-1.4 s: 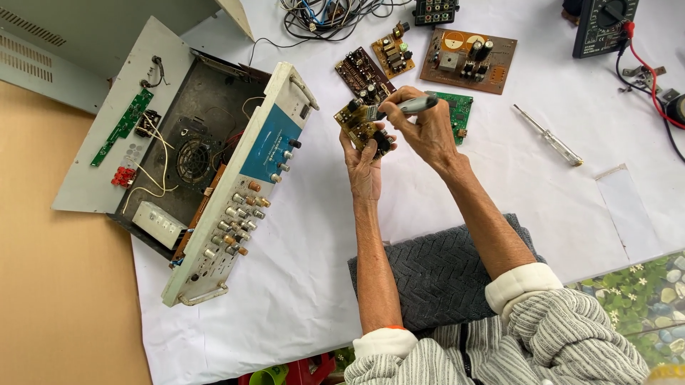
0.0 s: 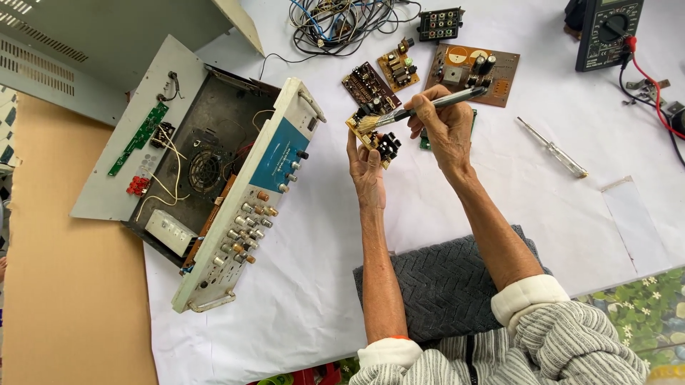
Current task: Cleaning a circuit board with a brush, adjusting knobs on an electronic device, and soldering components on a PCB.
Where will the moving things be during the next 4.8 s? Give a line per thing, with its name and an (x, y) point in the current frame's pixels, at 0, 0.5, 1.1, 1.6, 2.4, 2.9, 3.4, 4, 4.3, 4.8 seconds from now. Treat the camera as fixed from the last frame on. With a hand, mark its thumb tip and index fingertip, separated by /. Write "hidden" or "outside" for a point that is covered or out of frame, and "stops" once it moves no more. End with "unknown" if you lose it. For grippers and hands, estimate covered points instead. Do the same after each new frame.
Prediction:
gray-handled paintbrush: (418, 108) (394, 128) (393, 125) (395, 126) (407, 115) (417, 108) (405, 114) (413, 111) (403, 121) (417, 112)
left hand: (373, 150)/(350, 130) (365, 148)/(343, 133) (365, 147)/(343, 131) (363, 147)/(339, 130) (352, 151)/(348, 133) (349, 152)/(352, 131) (348, 152)/(353, 132) (362, 152)/(362, 131) (364, 150)/(362, 128) (355, 151)/(344, 131)
right hand: (414, 96)/(407, 107) (381, 132)/(376, 127) (381, 130)/(377, 127) (382, 125)/(381, 124) (395, 108)/(398, 114) (407, 100)/(408, 108) (394, 107)/(397, 113) (403, 108)/(400, 104) (390, 123)/(386, 120) (403, 107)/(402, 109)

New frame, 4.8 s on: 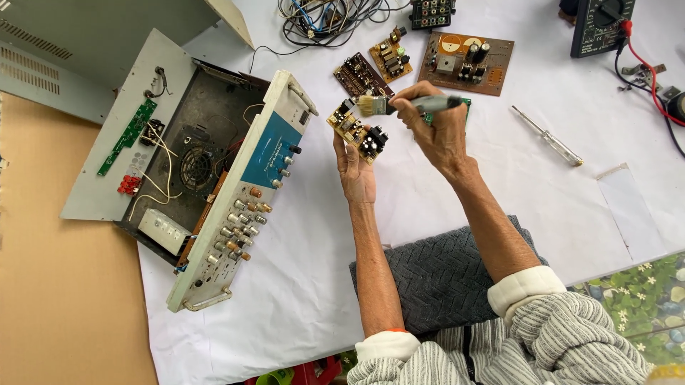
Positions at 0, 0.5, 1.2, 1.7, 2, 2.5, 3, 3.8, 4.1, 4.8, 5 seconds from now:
gray-handled paintbrush: (408, 105) (413, 97) (396, 109) (408, 99) (407, 101) (396, 107) stops
right hand: (394, 100)/(393, 102) (400, 93)/(402, 100) (379, 105)/(383, 110) (395, 93)/(401, 97) (393, 96)/(400, 101) (383, 101)/(388, 107) (384, 100)/(388, 102) (391, 93)/(391, 97) stops

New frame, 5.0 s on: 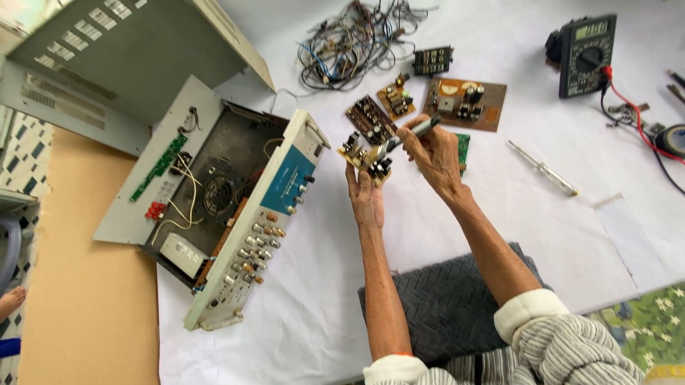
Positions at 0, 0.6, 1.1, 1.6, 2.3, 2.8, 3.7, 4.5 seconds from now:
small yellow circuit board with black connectors: (365, 159) (361, 160) (365, 162) (361, 163) (357, 163) (354, 164) stops
gray-handled paintbrush: (401, 138) (402, 140) (396, 146) (403, 142) (390, 156) (402, 143) (390, 158) (386, 159)
left hand: (363, 169)/(349, 152) (357, 175)/(347, 157) (363, 175)/(352, 158) (357, 180)/(349, 161) (352, 178)/(343, 160) (353, 181)/(343, 161) (351, 182)/(340, 164) (354, 175)/(324, 167)
right hand: (399, 129)/(403, 136) (398, 130)/(402, 138) (389, 138)/(395, 140) (397, 139)/(399, 141) (382, 149)/(383, 155) (400, 137)/(399, 144) (389, 149)/(389, 162) (381, 149)/(384, 158)

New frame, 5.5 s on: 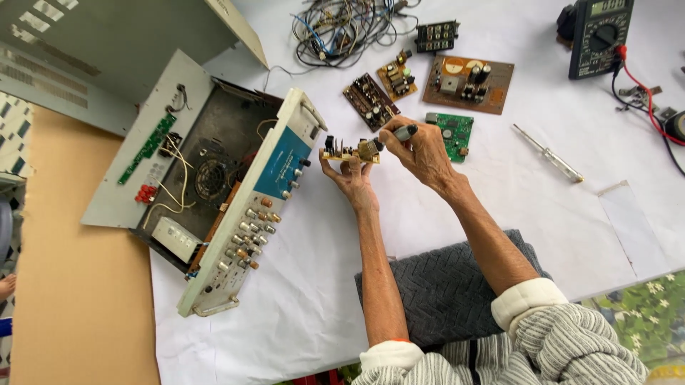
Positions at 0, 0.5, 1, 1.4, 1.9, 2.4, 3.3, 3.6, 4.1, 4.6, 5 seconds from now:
small yellow circuit board with black connectors: (350, 152) (354, 150) (355, 148) (355, 148) (355, 147) (356, 151) (357, 152) (355, 152) (355, 151) (360, 146) (365, 144)
gray-handled paintbrush: (386, 141) (388, 136) (392, 127) (386, 135) (393, 125) (400, 123) (389, 133) (386, 139) (395, 127) (400, 121) (396, 126)
left hand: (352, 153)/(316, 151) (356, 150)/(321, 143) (359, 153)/(345, 144) (360, 151)/(344, 142) (354, 153)/(345, 137) (346, 159)/(348, 144) (343, 160)/(353, 142) (341, 160)/(350, 145) (341, 160)/(348, 145) (349, 156)/(350, 140) (356, 154)/(354, 136)
right hand: (382, 132)/(384, 138) (384, 127)/(384, 133) (391, 117)/(391, 120) (382, 124)/(384, 129) (387, 125)/(391, 121) (394, 116)/(399, 116) (384, 126)/(386, 129) (379, 136)/(380, 140) (391, 121)/(393, 127) (399, 113)/(399, 119) (395, 116)/(396, 120)

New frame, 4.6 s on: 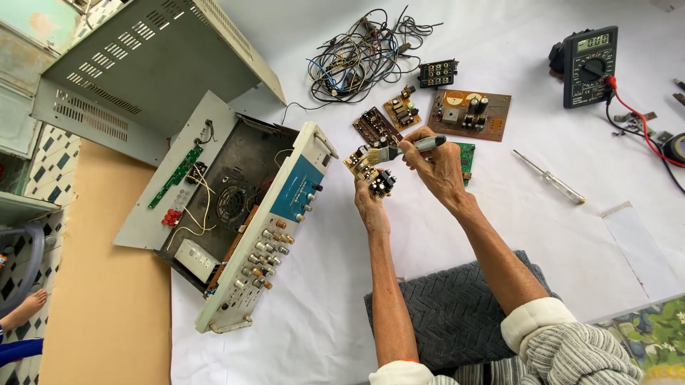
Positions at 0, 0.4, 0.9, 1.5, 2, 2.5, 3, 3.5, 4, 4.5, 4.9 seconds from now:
gray-handled paintbrush: (404, 149) (400, 153) (399, 153) (394, 157) (398, 150) (396, 164) (408, 153) (409, 146) (412, 145) (420, 141) (419, 142)
left hand: (360, 181)/(360, 167) (365, 180)/(364, 163) (371, 178)/(364, 163) (375, 177)/(358, 162) (376, 177)/(353, 164) (383, 178)/(360, 165) (383, 180)/(353, 166) (383, 179)/(353, 165) (388, 181)/(358, 166) (382, 183)/(363, 164) (379, 183)/(368, 164)
right hand: (402, 141)/(403, 147) (399, 144)/(401, 148) (397, 144)/(399, 149) (392, 150)/(394, 154) (398, 143)/(397, 146) (388, 157)/(398, 166) (404, 141)/(404, 154) (400, 144)/(405, 147) (410, 139)/(409, 144) (415, 134)/(417, 143) (414, 134)/(418, 143)

